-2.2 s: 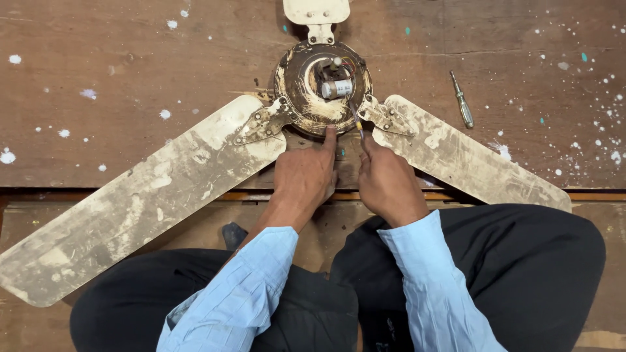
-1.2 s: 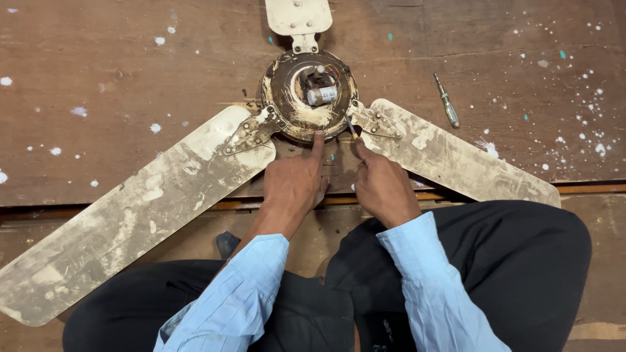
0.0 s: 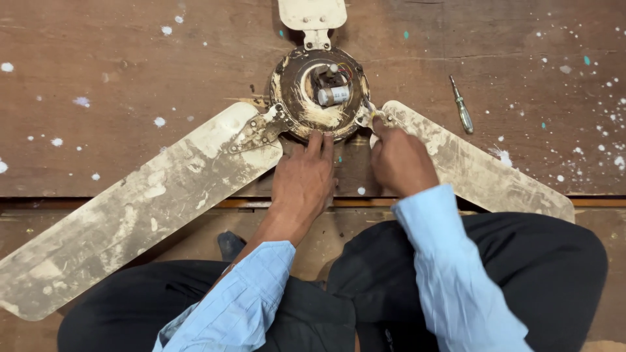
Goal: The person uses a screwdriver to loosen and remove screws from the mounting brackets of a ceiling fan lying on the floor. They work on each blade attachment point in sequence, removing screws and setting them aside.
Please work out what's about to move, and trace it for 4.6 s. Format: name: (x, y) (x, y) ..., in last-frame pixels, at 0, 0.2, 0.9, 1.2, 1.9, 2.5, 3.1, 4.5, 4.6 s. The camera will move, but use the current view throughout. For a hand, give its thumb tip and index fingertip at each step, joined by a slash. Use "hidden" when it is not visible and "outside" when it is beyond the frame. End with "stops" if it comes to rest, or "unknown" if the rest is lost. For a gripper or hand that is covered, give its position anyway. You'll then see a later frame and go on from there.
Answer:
purple-handled screwdriver: (374, 117) (371, 92) (374, 92) (389, 99) (386, 106) (418, 123) (406, 123) (392, 115) (395, 120)
left hand: (332, 186)/(325, 134) (333, 185)/(325, 134) (333, 186)/(324, 134) (325, 174)/(324, 134) (328, 172)/(325, 133) (327, 174)/(324, 134) (330, 182)/(320, 135) stops
right hand: (382, 140)/(374, 117) (382, 116)/(370, 103) (395, 125)/(379, 104) (403, 122)/(390, 103) (398, 130)/(385, 105) (419, 125)/(417, 118) (415, 136)/(417, 123) (408, 140)/(401, 121) (413, 145)/(404, 125)

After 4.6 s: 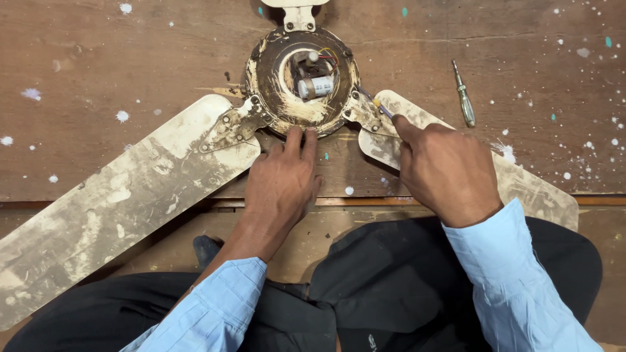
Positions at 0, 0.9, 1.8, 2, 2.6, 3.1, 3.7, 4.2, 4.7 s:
purple-handled screwdriver: (391, 115) (388, 124) (390, 125) (392, 122) (394, 121) (390, 121) (388, 120) (382, 121) (379, 119)
right hand: (410, 147)/(402, 121) (406, 159)/(394, 126) (410, 160)/(399, 127) (413, 151)/(402, 124) (415, 150)/(403, 126) (411, 155)/(398, 123) (411, 156)/(395, 123) (393, 154)/(386, 123) (386, 155)/(383, 124)

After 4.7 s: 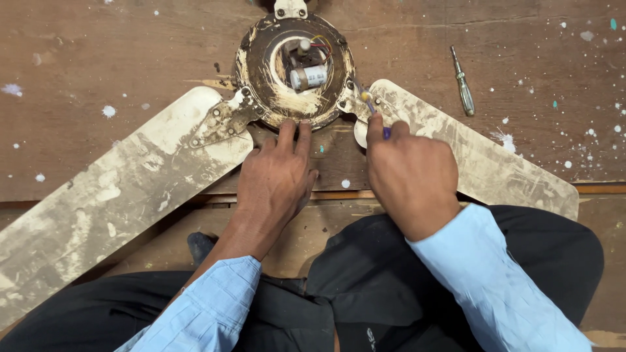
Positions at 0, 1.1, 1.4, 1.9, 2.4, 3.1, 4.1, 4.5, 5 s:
purple-handled screwdriver: (374, 112) (371, 103) (370, 100) (370, 121) (370, 104) (395, 105) (394, 98) (412, 76) (409, 40)
right hand: (381, 149)/(378, 118) (381, 138)/(377, 105) (381, 129)/(373, 100) (383, 154)/(378, 126) (382, 138)/(373, 106) (420, 127)/(405, 104) (422, 111)/(398, 98) (425, 86)/(429, 59) (401, 43)/(408, 24)

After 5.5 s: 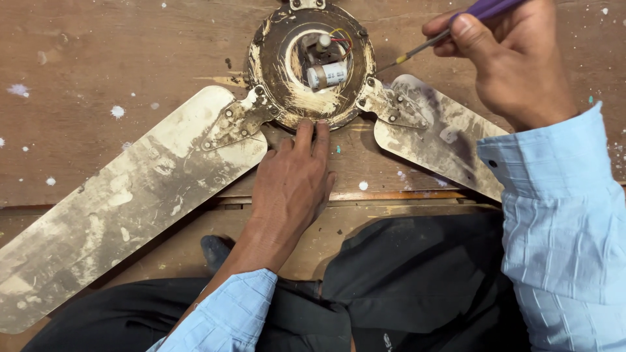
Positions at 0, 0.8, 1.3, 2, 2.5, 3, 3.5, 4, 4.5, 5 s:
purple-handled screwdriver: (450, 32) (423, 84) (460, 50) (445, 28) (408, 102) (484, 20) (429, 87) (388, 62) (403, 71) (392, 68)
right hand: (463, 15)/outside (407, 78)/(439, 70) (456, 43)/(484, 31) (462, 1)/(459, 6) (398, 91)/(413, 83) (466, 30)/(471, 24) (443, 104)/(437, 76) (402, 84)/(400, 69) (412, 95)/(409, 77) (402, 93)/(404, 73)

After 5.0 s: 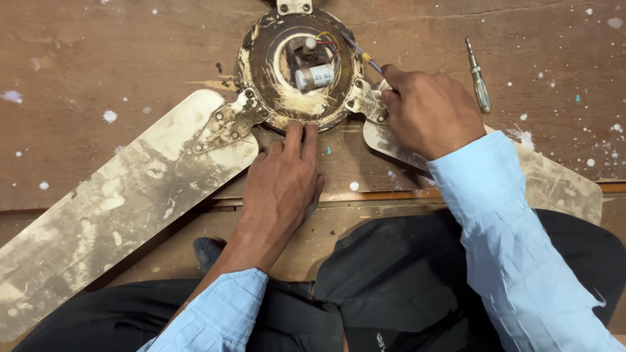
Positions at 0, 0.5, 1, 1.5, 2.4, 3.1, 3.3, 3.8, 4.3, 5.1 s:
purple-handled screwdriver: (380, 71) (386, 78) (400, 89) (395, 89) (386, 89) (393, 112) (393, 114) (376, 78) (388, 99) (426, 109)
right hand: (391, 95)/(393, 76) (396, 106)/(397, 81) (412, 100)/(405, 96) (405, 111)/(406, 97) (386, 111)/(388, 100) (408, 139)/(410, 124) (405, 136)/(404, 124) (382, 109)/(388, 87) (398, 136)/(401, 98) (433, 120)/(436, 103)

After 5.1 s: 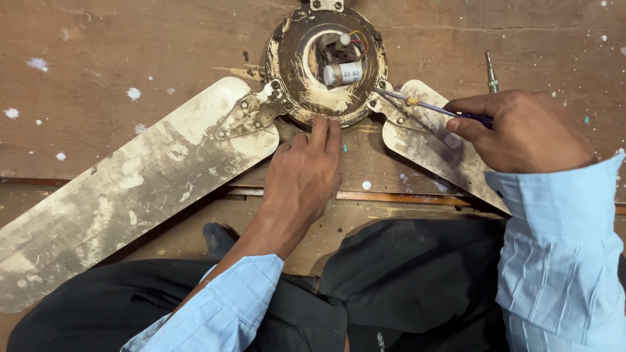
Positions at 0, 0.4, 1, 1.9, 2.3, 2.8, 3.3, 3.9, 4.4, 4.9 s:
purple-handled screwdriver: (445, 112) (433, 120) (416, 98) (425, 110) (416, 115) (413, 116) (404, 91) (412, 120) (414, 133) (402, 142)
right hand: (452, 124)/(455, 107) (454, 142)/(450, 143) (418, 111)/(416, 104) (438, 123)/(426, 105) (429, 132)/(416, 107) (424, 131)/(414, 109) (413, 104)/(409, 86) (422, 143)/(422, 112) (417, 157)/(420, 128) (413, 170)/(404, 139)

